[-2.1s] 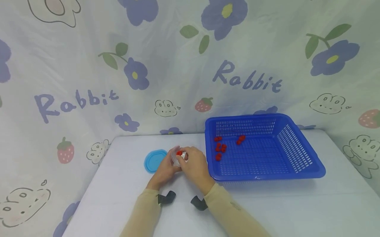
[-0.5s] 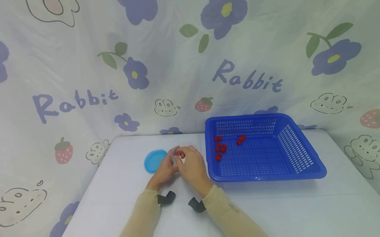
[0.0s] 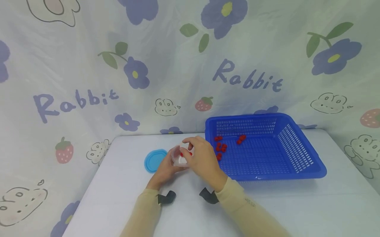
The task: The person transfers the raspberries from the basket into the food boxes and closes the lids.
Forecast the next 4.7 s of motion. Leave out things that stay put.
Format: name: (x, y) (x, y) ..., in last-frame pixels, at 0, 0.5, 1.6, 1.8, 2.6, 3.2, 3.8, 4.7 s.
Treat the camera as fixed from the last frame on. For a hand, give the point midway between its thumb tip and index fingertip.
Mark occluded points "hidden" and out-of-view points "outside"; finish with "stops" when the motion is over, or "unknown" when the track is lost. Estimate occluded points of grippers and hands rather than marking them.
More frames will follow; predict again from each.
red raspberry: (220, 138) (220, 138) (220, 138) (220, 138) (220, 138) (222, 137) (223, 136) (220, 130)
right hand: (175, 146) (188, 134) (211, 125) (211, 128) (214, 137) (216, 139) (216, 137) (212, 134)

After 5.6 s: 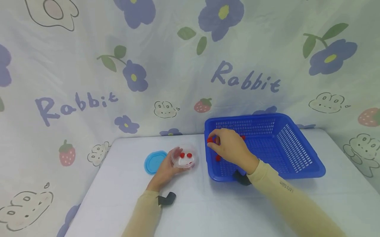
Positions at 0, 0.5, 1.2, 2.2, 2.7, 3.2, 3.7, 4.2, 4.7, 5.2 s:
red raspberry: (210, 140) (201, 147) (186, 154) (181, 152) (183, 152) (183, 154) (182, 158) (184, 160) stops
right hand: (202, 143) (193, 150) (176, 156) (174, 152) (176, 153) (175, 153) (170, 154) (170, 146) (184, 133) (200, 125)

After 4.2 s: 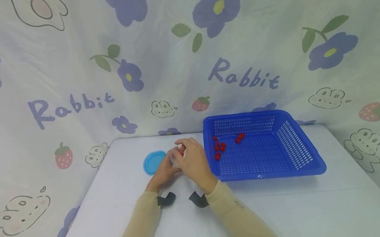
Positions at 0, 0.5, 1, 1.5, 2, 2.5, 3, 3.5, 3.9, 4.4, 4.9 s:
red raspberry: (215, 139) (215, 139) (215, 139) (215, 139) (215, 139) (215, 139) (215, 140) (215, 139) (216, 137) (220, 133) (216, 130)
right hand: (168, 147) (182, 133) (198, 124) (205, 126) (212, 134) (210, 139) (210, 141) (211, 140) (213, 139) (214, 134) (210, 132)

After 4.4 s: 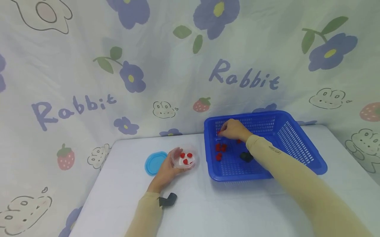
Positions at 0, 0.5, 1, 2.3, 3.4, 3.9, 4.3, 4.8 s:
red raspberry: (220, 134) (217, 130) (204, 135) (185, 145) (190, 161) stops
right hand: (215, 134) (211, 132) (198, 137) (179, 148) (195, 135) (215, 130) (226, 131) (235, 137)

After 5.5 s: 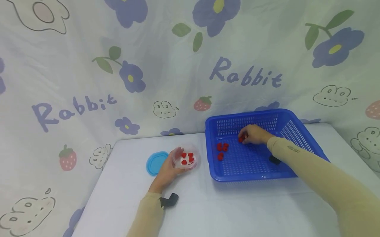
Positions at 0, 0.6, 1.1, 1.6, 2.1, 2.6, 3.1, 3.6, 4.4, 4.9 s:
red raspberry: (241, 140) (239, 136) (233, 133) (225, 134) (212, 134) (200, 137) (190, 143) (187, 148) (194, 158) (194, 159)
right hand: (236, 141) (233, 138) (227, 134) (219, 136) (206, 137) (193, 139) (184, 146) (180, 150) (185, 142) (201, 136)

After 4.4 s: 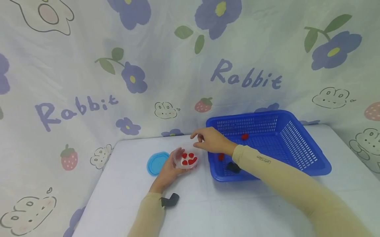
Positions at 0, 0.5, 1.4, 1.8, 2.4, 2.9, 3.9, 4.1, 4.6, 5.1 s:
red raspberry: (244, 138) (244, 138) (244, 138) (244, 138) (244, 136) (242, 137) (234, 128) (233, 126) (228, 128) (214, 131)
right hand: (186, 143) (202, 137) (229, 133) (237, 134) (239, 138) (237, 138) (229, 131) (227, 129) (222, 131) (208, 133)

